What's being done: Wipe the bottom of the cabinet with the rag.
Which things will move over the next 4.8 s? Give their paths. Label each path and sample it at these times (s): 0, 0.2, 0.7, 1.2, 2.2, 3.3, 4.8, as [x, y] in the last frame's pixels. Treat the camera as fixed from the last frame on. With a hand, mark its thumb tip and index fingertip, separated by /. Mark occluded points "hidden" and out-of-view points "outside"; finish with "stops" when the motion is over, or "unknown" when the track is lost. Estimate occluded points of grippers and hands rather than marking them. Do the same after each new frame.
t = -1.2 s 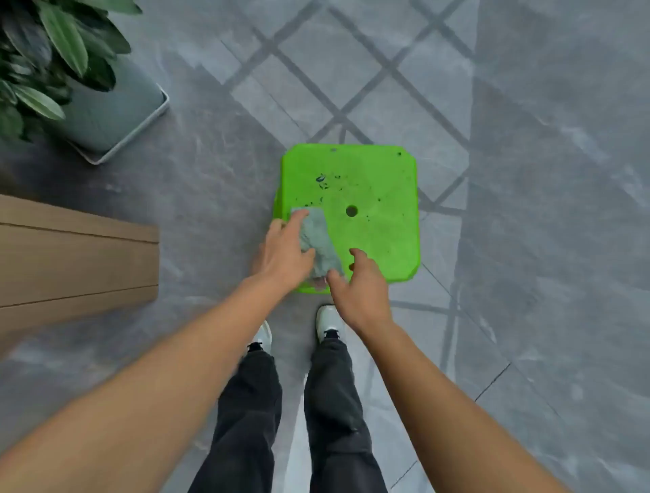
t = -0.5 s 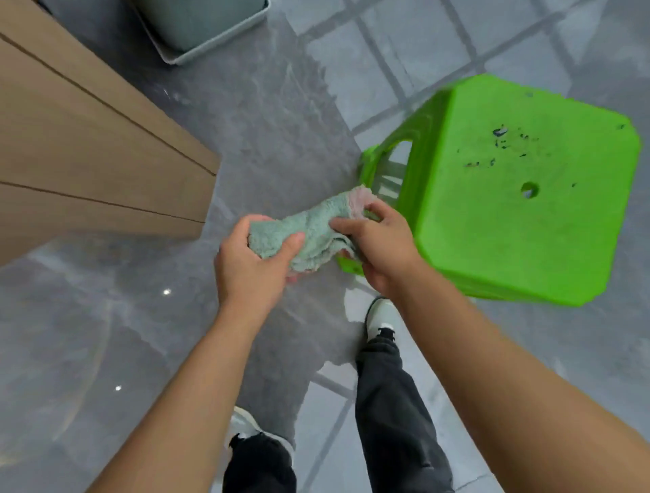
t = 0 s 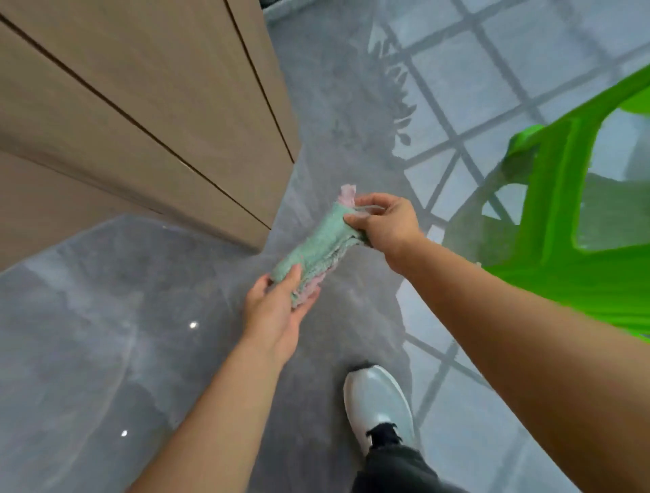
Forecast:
green and pink rag: [318, 249] [310, 204] [320, 181] [279, 235] [262, 266] [148, 229] [287, 236]
left hand: [301, 267]/[298, 265] [284, 247]/[277, 247] [346, 241]/[321, 199] [312, 293]/[278, 255] [262, 307]/[246, 272] [139, 242]/[121, 217] [304, 286]/[286, 248]
right hand: [344, 220]/[350, 208] [326, 183]/[325, 170] [328, 192]/[323, 169] [280, 254]/[278, 227] [277, 270]/[269, 251] [168, 262]/[153, 228] [302, 277]/[285, 238]

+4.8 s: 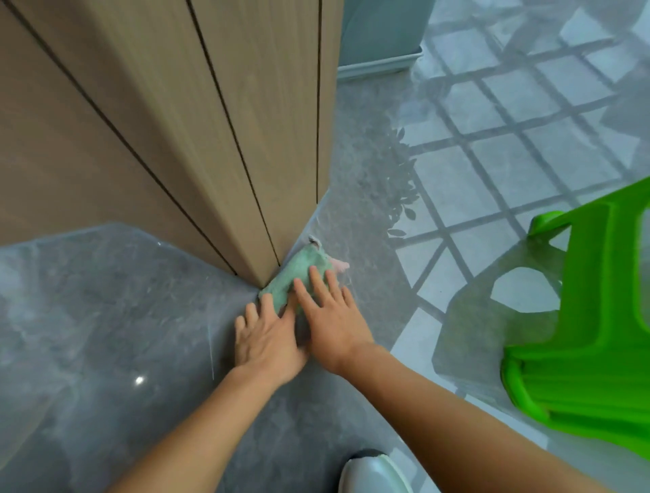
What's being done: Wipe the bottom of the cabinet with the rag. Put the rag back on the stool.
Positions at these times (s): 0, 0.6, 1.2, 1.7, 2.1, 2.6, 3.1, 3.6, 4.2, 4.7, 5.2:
green and pink rag: [300, 274] [312, 235] [337, 193] [336, 167] [333, 218] [307, 296] [297, 304] [317, 309] [456, 312] outside hidden
left hand: [308, 337]/[294, 288] [341, 297]/[313, 247] [365, 251]/[340, 200] [361, 233]/[342, 192] [347, 281]/[333, 235] [316, 383]/[296, 322] [295, 332]/[271, 301] [305, 324]/[300, 311] [451, 355]/[455, 312] unknown
right hand: [309, 324]/[298, 276] [316, 247]/[310, 223] [337, 214]/[333, 185] [342, 182]/[320, 161] [346, 239]/[328, 213] [324, 322]/[302, 288] [317, 298]/[317, 267] [343, 301]/[336, 290] [443, 314]/[447, 302] outside unknown

